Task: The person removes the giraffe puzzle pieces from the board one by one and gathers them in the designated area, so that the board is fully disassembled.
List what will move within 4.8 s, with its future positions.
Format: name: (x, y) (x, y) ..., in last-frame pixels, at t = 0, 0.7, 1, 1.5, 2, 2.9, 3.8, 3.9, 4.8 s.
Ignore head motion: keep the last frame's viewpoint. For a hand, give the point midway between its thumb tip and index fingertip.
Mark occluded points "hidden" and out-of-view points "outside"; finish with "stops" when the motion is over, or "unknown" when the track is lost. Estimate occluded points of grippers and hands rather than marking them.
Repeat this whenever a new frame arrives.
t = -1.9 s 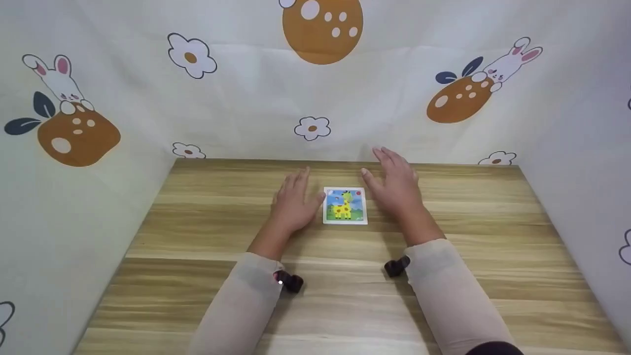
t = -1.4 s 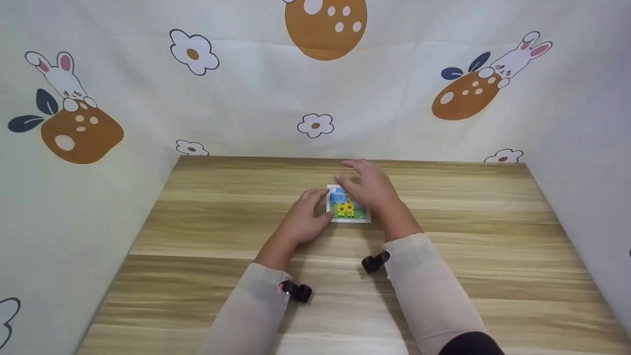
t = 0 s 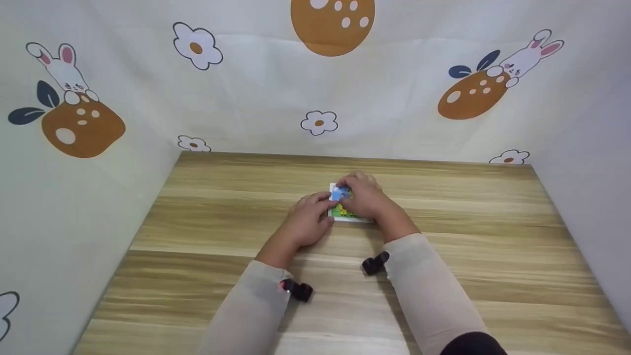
blue sky corner puzzle piece with white cloud: (338, 191) (338, 192) (338, 191) (338, 190) (338, 189) (386, 178) (387, 184) stops
right hand: (335, 197) (336, 196) (336, 195) (336, 194) (336, 192) (386, 179) (386, 183) (386, 183) (341, 188)

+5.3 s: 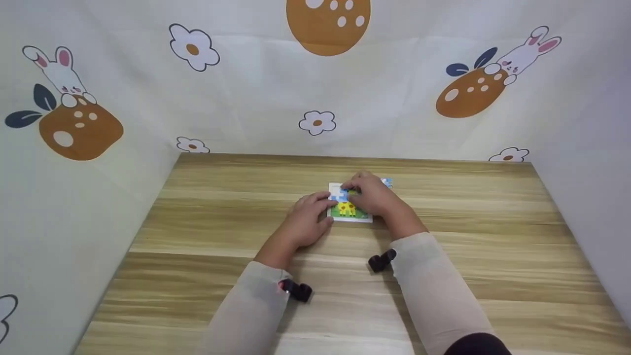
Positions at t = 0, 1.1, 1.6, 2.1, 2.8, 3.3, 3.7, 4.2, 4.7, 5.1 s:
giraffe head puzzle piece: (349, 192) (350, 191) (351, 191) (359, 182) (403, 178) (404, 182) stops
right hand: (341, 196) (340, 195) (343, 194) (356, 184) (402, 180) (403, 183) (402, 184) (397, 182) (370, 182) (358, 189)

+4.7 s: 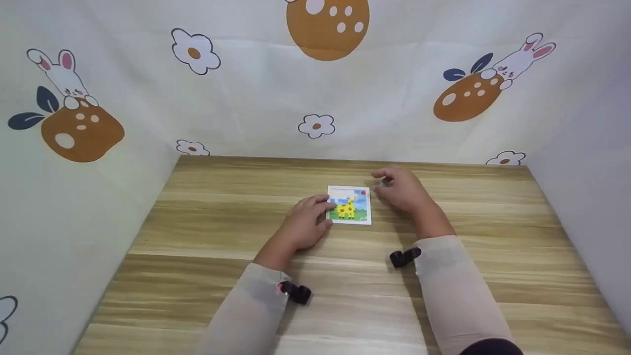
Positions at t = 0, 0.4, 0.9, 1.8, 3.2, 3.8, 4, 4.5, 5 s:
blue corner puzzle piece with red dot: (361, 194) (361, 194) (361, 196) (362, 196) (410, 182) (420, 188) (420, 188) hidden hidden
right hand: (369, 185) (356, 192) (352, 203) (353, 201) (407, 184) (419, 189) (419, 189) (408, 184) (365, 185)

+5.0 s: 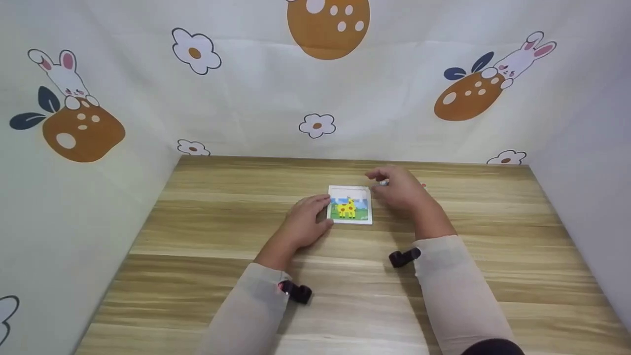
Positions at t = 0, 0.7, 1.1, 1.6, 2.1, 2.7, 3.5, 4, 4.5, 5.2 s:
blue, green and yellow edge puzzle piece: (336, 203) (336, 203) (337, 203) (338, 202) (338, 203) (339, 202) (344, 195) (381, 188) (388, 195) (389, 199)
right hand: (365, 185) (334, 201) (333, 207) (333, 208) (333, 209) (334, 209) (340, 198) (377, 192) (386, 199) (385, 201)

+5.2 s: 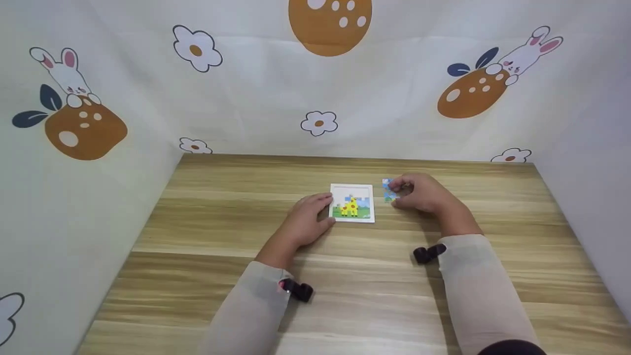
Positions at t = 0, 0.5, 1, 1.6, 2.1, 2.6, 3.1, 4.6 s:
yellow giraffe neck puzzle piece: (352, 203) (352, 203) (352, 203) (352, 202) (351, 201) (353, 199) (353, 198) (409, 196)
right hand: (387, 200) (358, 198) (345, 201) (345, 206) (345, 206) (347, 204) (349, 202) (408, 197)

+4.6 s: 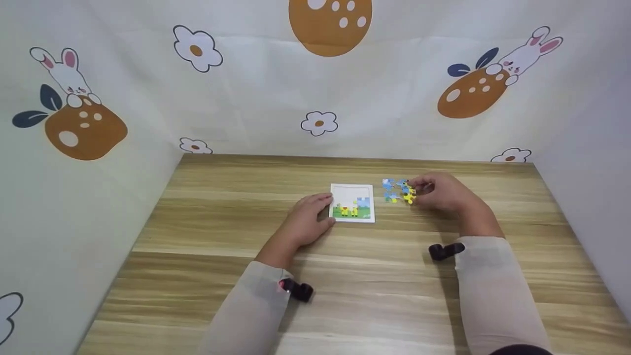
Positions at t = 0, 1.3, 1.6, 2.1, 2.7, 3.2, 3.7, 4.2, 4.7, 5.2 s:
light blue edge puzzle piece: (364, 202) (364, 202) (364, 202) (364, 203) (363, 202) (363, 200) (390, 188) (419, 189) (427, 195) (426, 198)
right hand: (408, 197) (377, 198) (362, 201) (360, 208) (359, 207) (360, 203) (388, 192) (418, 192) (426, 197) (424, 200)

